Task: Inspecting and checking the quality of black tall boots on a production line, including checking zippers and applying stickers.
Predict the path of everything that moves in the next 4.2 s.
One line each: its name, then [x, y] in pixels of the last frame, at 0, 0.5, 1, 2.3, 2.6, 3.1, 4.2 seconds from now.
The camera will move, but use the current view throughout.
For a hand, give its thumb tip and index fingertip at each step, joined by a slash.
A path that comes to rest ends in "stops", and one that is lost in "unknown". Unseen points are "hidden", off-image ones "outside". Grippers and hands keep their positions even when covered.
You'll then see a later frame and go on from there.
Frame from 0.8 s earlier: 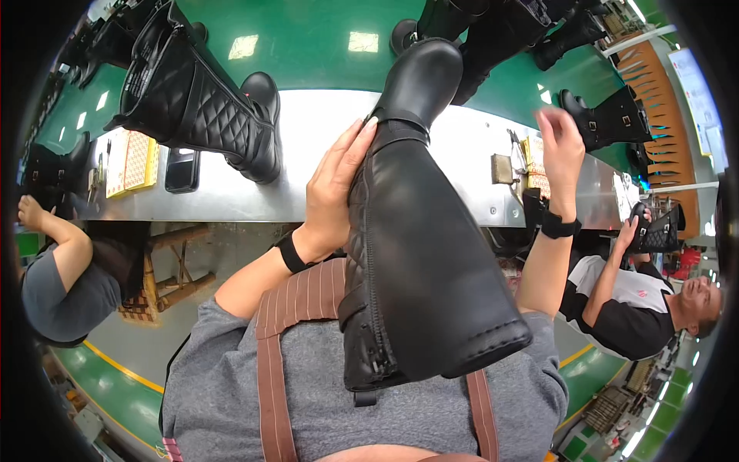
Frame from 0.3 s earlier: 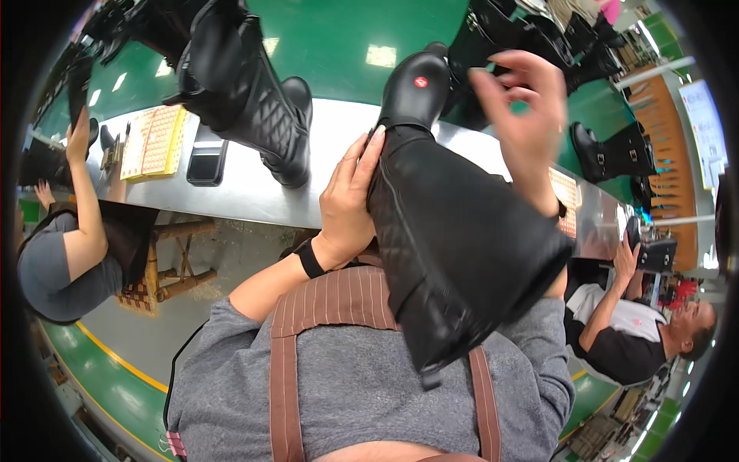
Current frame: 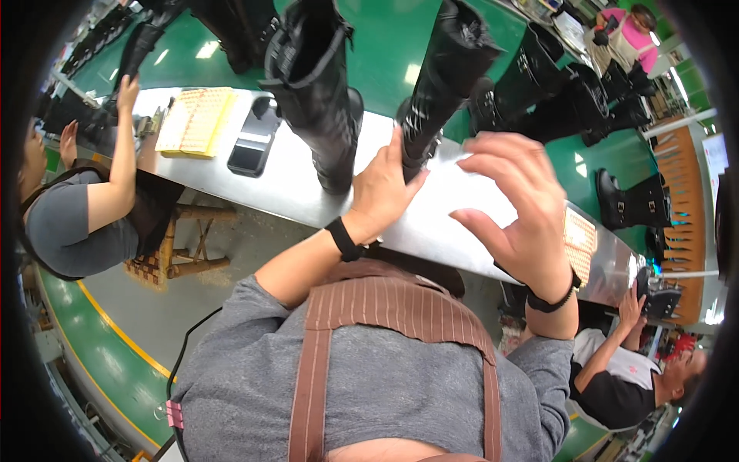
black tall boot: [439, 92] [440, 109] [462, 87] [497, 19] [613, 107] stops
black tall boot: [318, 102] [318, 102] [413, 131] outside [590, 84] stops
small round red sticker: [449, 111] [377, 98] hidden hidden hidden hidden hidden
left hand: [424, 175]/[397, 130] [350, 161]/[284, 132] [421, 194]/[382, 128] [317, 117]/[322, 118] [322, 114]/[326, 115] [322, 110]/[326, 111] [314, 189]/[312, 175]
right hand: [452, 218]/[484, 167] [484, 102]/[492, 33] [430, 170]/[435, 107] outside outside [503, 204]/[508, 198] [455, 216]/[457, 210]

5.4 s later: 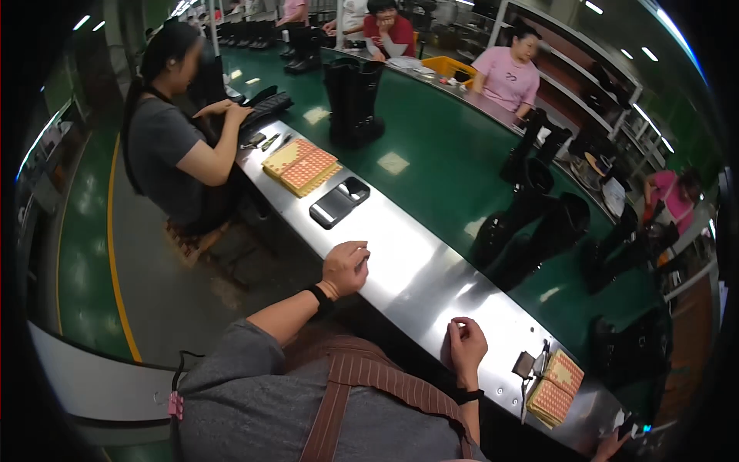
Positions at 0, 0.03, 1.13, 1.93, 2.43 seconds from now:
black smartphone: [339, 202] [339, 202] [339, 202] [350, 199] [345, 216]
left hand: [362, 262]/[365, 255] [364, 262]/[366, 256] [381, 269]/[384, 246] [349, 214]/[347, 181] [342, 234]/[332, 190]

